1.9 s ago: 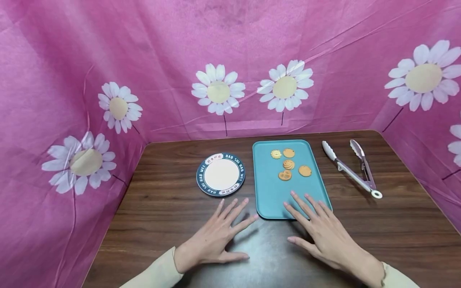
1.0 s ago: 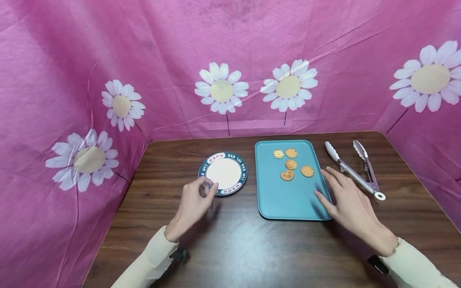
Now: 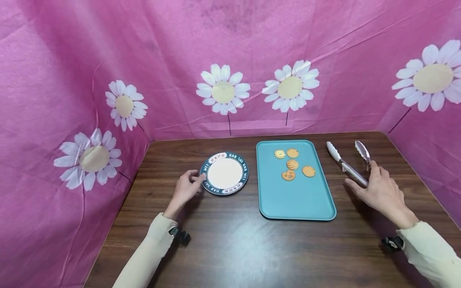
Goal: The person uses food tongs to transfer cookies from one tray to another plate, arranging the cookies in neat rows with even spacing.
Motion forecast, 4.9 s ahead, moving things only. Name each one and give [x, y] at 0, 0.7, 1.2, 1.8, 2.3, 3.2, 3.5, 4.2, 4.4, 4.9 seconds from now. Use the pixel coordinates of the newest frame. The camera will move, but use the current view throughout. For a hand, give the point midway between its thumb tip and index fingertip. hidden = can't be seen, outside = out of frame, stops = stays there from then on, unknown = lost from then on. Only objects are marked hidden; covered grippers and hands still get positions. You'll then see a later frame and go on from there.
metal food tongs: [359, 169] [359, 167] [358, 168] [357, 166] [355, 164] [341, 168] [330, 174] [317, 184] [316, 186] [313, 188]
right hand: [368, 172] [368, 171] [369, 170] [369, 165] [369, 163] [354, 169] [345, 176] [332, 189] [331, 190] [327, 191]

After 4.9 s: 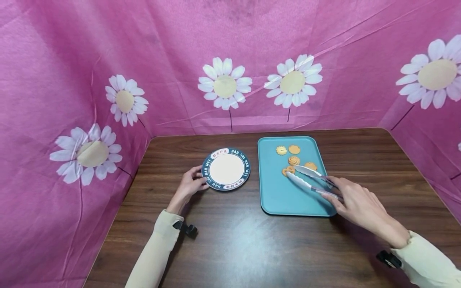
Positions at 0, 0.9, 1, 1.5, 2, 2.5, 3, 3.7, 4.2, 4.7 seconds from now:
metal food tongs: [316, 183] [307, 179] [307, 179] [307, 180] [304, 177] [295, 175] [283, 172] [271, 173] [260, 170] [252, 169]
pretzel-shaped cookie: [289, 171] [285, 169] [285, 169] [285, 169] [282, 167] [273, 165] [261, 163] [250, 167] [241, 165] [234, 165]
right hand: [330, 187] [321, 183] [321, 183] [321, 182] [317, 180] [308, 179] [295, 175] [284, 178] [272, 174] [264, 171]

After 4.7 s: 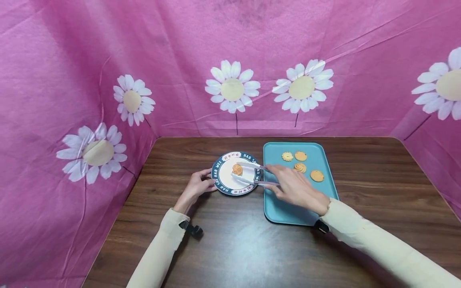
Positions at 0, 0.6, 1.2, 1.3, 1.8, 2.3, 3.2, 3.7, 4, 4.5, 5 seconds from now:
metal food tongs: [256, 174] [248, 172] [245, 170] [244, 170] [241, 168] [242, 167] [260, 163] [276, 166] [284, 167] [296, 171] [304, 173]
pretzel-shaped cookie: [238, 170] [230, 168] [227, 168] [226, 168] stops
right hand: [268, 178] [260, 175] [256, 172] [256, 172] [252, 170] [253, 168] [272, 165] [288, 170] [297, 171] [309, 175] [320, 177]

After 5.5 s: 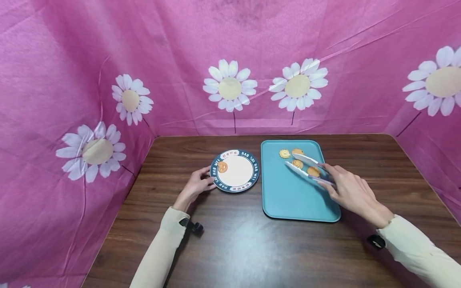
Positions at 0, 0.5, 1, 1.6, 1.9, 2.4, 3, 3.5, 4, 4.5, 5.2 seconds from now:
metal food tongs: [313, 170] [316, 171] [316, 172] [317, 172] [315, 173] [308, 173] [300, 174] [288, 173] [280, 172] [272, 172] [261, 171]
golden swirl cookie: [297, 164] [297, 164] [297, 164] [298, 164] [296, 164] [288, 165] [280, 166] [268, 165] [260, 165] [252, 166] [242, 167]
right hand: [327, 175] [332, 176] [332, 177] [332, 178] [330, 177] [324, 178] [314, 179] [302, 176] [293, 175] [283, 175] [272, 174]

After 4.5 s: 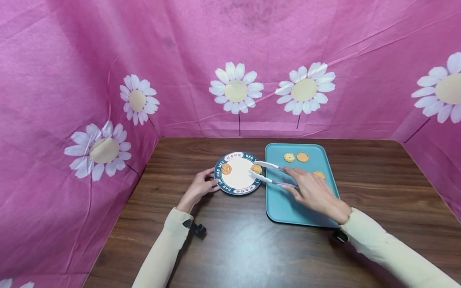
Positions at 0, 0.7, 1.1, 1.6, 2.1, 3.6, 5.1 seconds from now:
metal food tongs: [277, 175] [266, 174] [262, 173] [259, 173] [257, 172] [271, 168] [295, 164]
golden swirl cookie: [256, 169] [247, 169] [243, 167] [241, 168] stops
right hand: [287, 179] [276, 177] [272, 175] [268, 175] [267, 173] [281, 170] [310, 167]

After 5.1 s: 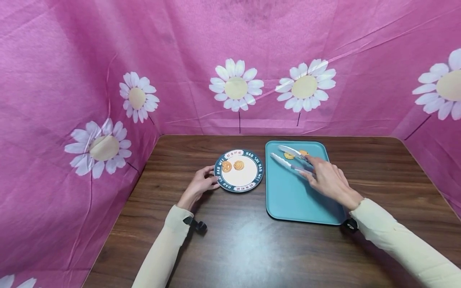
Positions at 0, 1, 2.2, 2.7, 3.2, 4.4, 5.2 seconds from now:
metal food tongs: [295, 162] [302, 160] [307, 165] [307, 166] [307, 166] [307, 167] [294, 169]
pale yellow flower cookie: [289, 155] [289, 155] [289, 155] [289, 155] [291, 157] [289, 158] [274, 161]
right hand: [310, 165] [314, 163] [321, 170] [321, 170] [321, 171] [322, 172] [307, 173]

